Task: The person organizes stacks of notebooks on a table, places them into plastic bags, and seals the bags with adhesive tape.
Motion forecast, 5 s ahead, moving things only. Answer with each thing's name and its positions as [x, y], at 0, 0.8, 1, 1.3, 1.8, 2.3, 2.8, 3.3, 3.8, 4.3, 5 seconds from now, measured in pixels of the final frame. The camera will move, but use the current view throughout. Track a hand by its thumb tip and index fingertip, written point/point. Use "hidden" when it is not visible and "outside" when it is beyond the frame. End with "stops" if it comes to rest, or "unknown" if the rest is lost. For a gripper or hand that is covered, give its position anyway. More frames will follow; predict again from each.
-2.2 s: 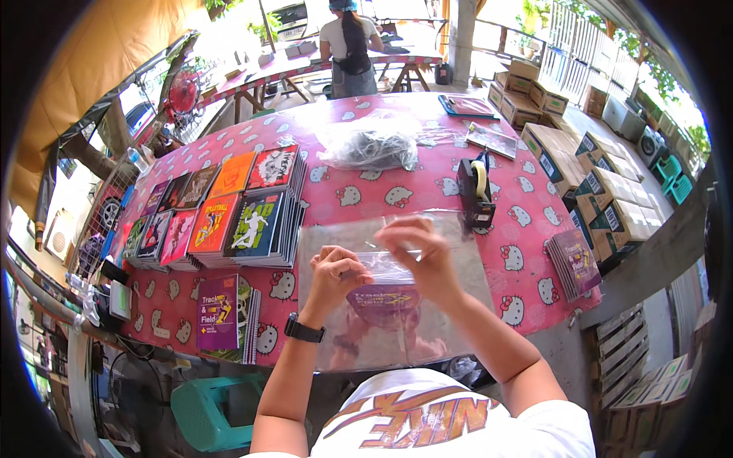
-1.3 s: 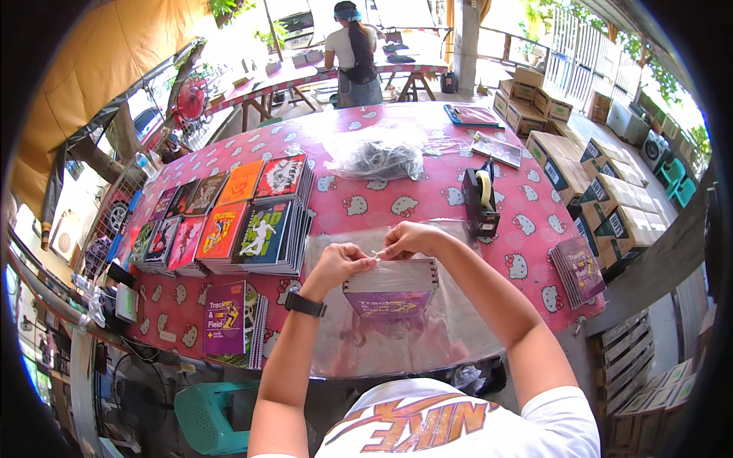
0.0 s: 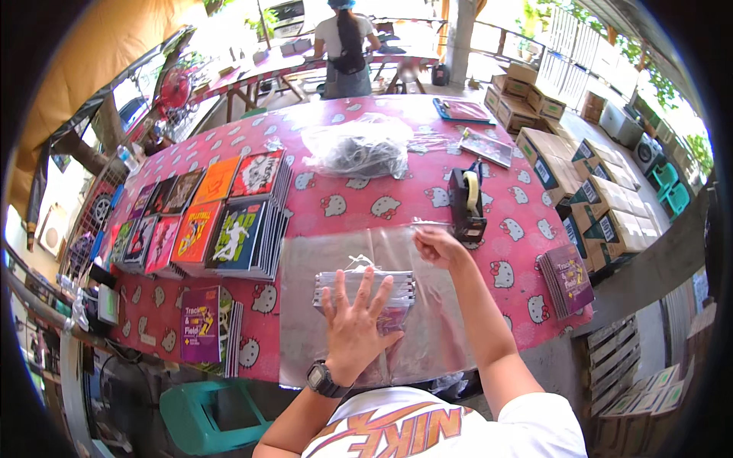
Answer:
plastic-wrapped bundle of notebooks: [366, 297] [381, 294] [397, 275] [397, 288] [361, 324] [362, 321] [359, 319] [362, 323] [369, 321] [365, 322] [358, 326]
left hand: [400, 334]/[395, 280] [382, 302]/[392, 244] [392, 295]/[375, 226] [331, 326]/[349, 287] [302, 316]/[314, 280] [315, 264]/[320, 258] [327, 272]/[321, 261] [330, 259]/[313, 240] [336, 293]/[317, 269] [350, 268]/[359, 265] [344, 364]/[346, 318]
right hand: [425, 231]/[426, 239] [428, 287]/[429, 293] [403, 347]/[392, 347] [428, 292]/[416, 269] [431, 324]/[424, 261] [383, 325]/[384, 277] [387, 332]/[385, 325] [418, 354]/[418, 352] [412, 338]/[398, 312] [424, 336]/[412, 308] [409, 352]/[370, 333]

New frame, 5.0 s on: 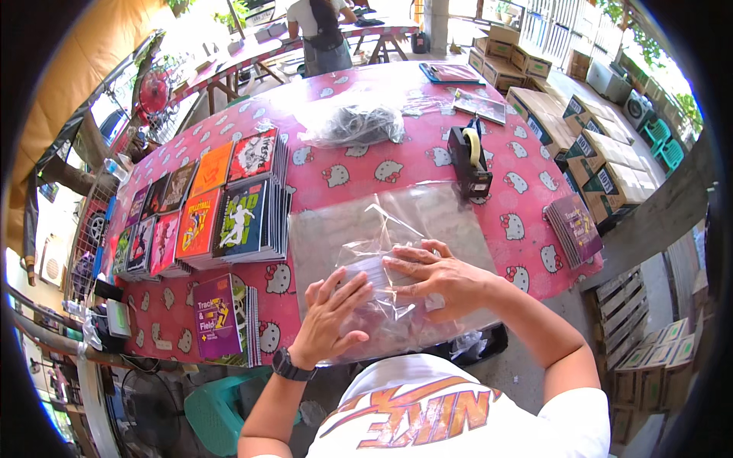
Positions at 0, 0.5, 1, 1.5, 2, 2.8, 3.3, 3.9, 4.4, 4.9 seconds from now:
plastic-wrapped bundle of notebooks: [378, 292] [392, 292] [391, 277] [399, 273] [395, 287] [401, 288] [393, 284] [394, 288] [397, 282] [404, 293]
left hand: [371, 333]/[364, 285] [378, 348]/[392, 291] [373, 339]/[393, 294] [376, 338]/[395, 294] [375, 338]/[402, 290] [409, 299]/[404, 288] [358, 278]/[351, 264] [384, 266]/[383, 250] [397, 265]/[398, 251] [386, 264]/[379, 256]
right hand: [432, 311]/[391, 297] [430, 297]/[397, 276] [474, 165]/[479, 172] [467, 190]/[467, 197] [379, 279]/[401, 269] [418, 290]/[417, 270] [432, 234]/[432, 229] [394, 248]/[387, 223] [389, 246]/[385, 238] [379, 243]/[379, 231]

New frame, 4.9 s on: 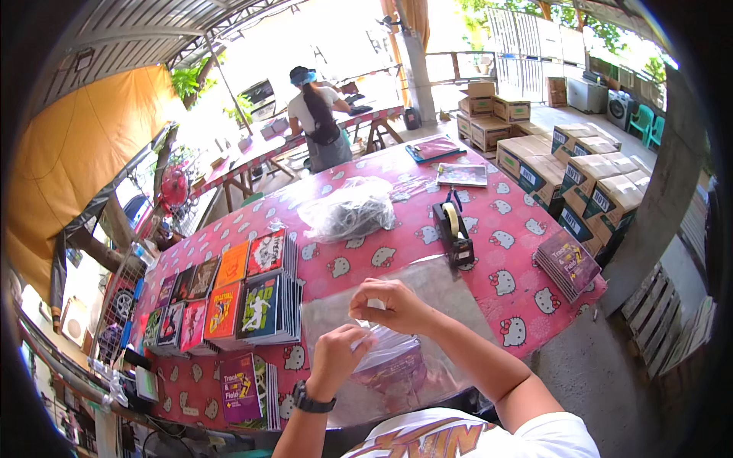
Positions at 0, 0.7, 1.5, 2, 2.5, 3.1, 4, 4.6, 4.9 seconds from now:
plastic-wrapped bundle of notebooks: [386, 356] [371, 353] [369, 354] [371, 360] [371, 364] [376, 367] [378, 343] [383, 346] [385, 345]
left hand: [370, 335]/[365, 329] [353, 323]/[350, 314] [340, 338]/[334, 325] [364, 354]/[360, 329] [374, 381]/[372, 350] [369, 371]/[370, 358] [390, 381]/[388, 381] [392, 382]/[361, 371] [392, 382]/[362, 370]
right hand: [356, 318]/[356, 309] [376, 295]/[371, 284] [380, 332]/[373, 320] [388, 338]/[376, 333] [403, 372]/[381, 348] [398, 358]/[393, 351] [407, 376]/[408, 373] [411, 327]/[415, 322] [471, 231]/[476, 233]

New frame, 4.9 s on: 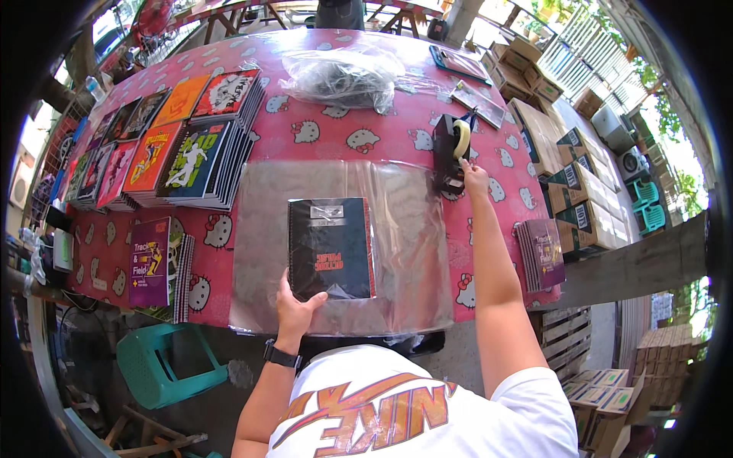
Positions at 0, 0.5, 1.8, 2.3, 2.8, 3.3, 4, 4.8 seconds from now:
plastic-wrapped bundle of notebooks: [330, 248] [333, 249] [485, 237] [545, 244] stops
stack of spiral notebooks with purple Track & Field cover: [157, 266] [157, 266] [157, 266] [157, 266] [157, 266] [155, 272] [211, 239] [365, 266]
left hand: [324, 295]/[292, 268] [325, 294]/[292, 267] [385, 289]/[380, 244] [330, 283]/[333, 269] [226, 287]/[225, 275] [142, 271]/[133, 262] [211, 286]/[209, 253] [324, 270]/[318, 236]
right hand: [467, 163]/[470, 167] [443, 190]/[438, 197] [510, 255]/[521, 239] [528, 252]/[550, 236] [486, 227]/[503, 208] [183, 278]/[199, 270] [243, 282]/[265, 216] [423, 240]/[386, 235]

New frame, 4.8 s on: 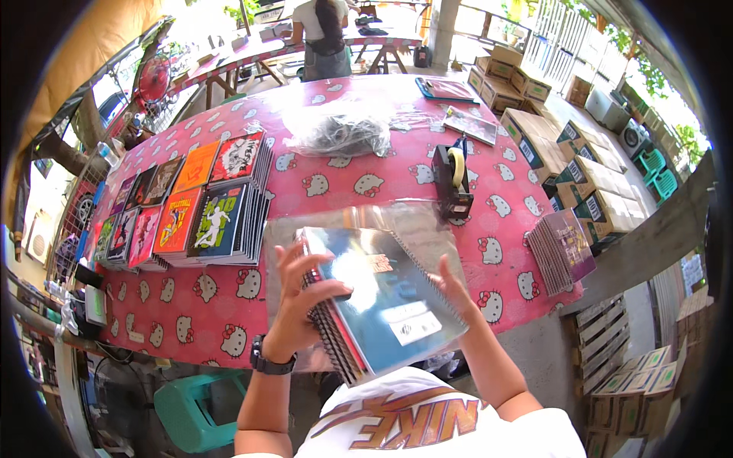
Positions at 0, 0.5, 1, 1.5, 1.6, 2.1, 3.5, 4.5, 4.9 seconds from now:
stack of spiral notebooks with purple Track & Field cover: [380, 298] [364, 299] [364, 309] [359, 274] [360, 275] [351, 276] [361, 272] stops
clear plastic wrapping sheet: [364, 269] [364, 269] [364, 269] [364, 269] [359, 285] [357, 283] [355, 285] [353, 294] [355, 285]
left hand: [344, 306]/[334, 277] [347, 328]/[329, 291] [352, 339]/[337, 305] [341, 268]/[335, 271] [342, 268]/[335, 275] [333, 268]/[326, 279] [355, 290]/[328, 272] stops
right hand: [431, 266]/[399, 268] [397, 317]/[401, 271] [386, 331]/[404, 280] [401, 261]/[411, 255] [427, 263]/[438, 259] [438, 263]/[441, 263] [380, 298]/[403, 274] [416, 360]/[416, 349] [377, 265]/[378, 250]

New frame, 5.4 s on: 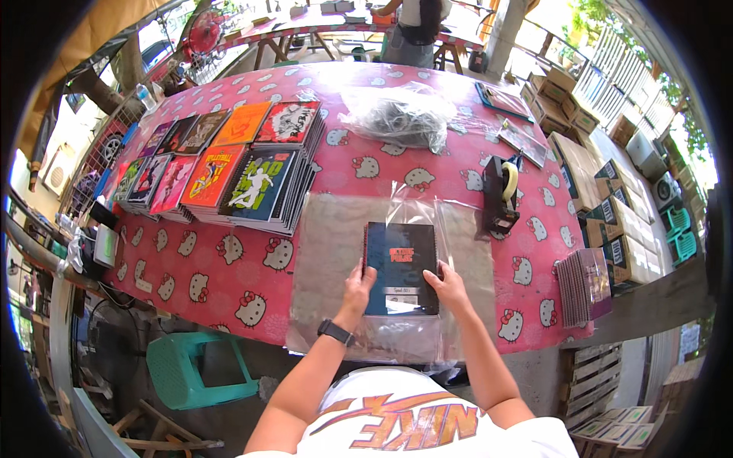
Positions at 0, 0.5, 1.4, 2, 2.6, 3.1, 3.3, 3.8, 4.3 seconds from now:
clear plastic wrapping sheet: [387, 278] [386, 278] [385, 274] [404, 283] [398, 279] [393, 278] [395, 280] [396, 282] [401, 278]
left hand: [375, 272]/[365, 259] [363, 268]/[365, 262] [313, 276]/[311, 274] [402, 297]/[408, 276] [370, 197]/[364, 191] [361, 252]/[365, 237] [369, 274]/[372, 249] [384, 277]/[390, 244] [406, 280]/[410, 243]
right hand: [424, 271]/[430, 262] [412, 275]/[439, 259] [407, 272]/[420, 245] [389, 261]/[402, 264] [380, 264]/[399, 270] [396, 262]/[395, 265] [403, 290]/[394, 267] [394, 296]/[396, 235] [396, 328]/[420, 268]

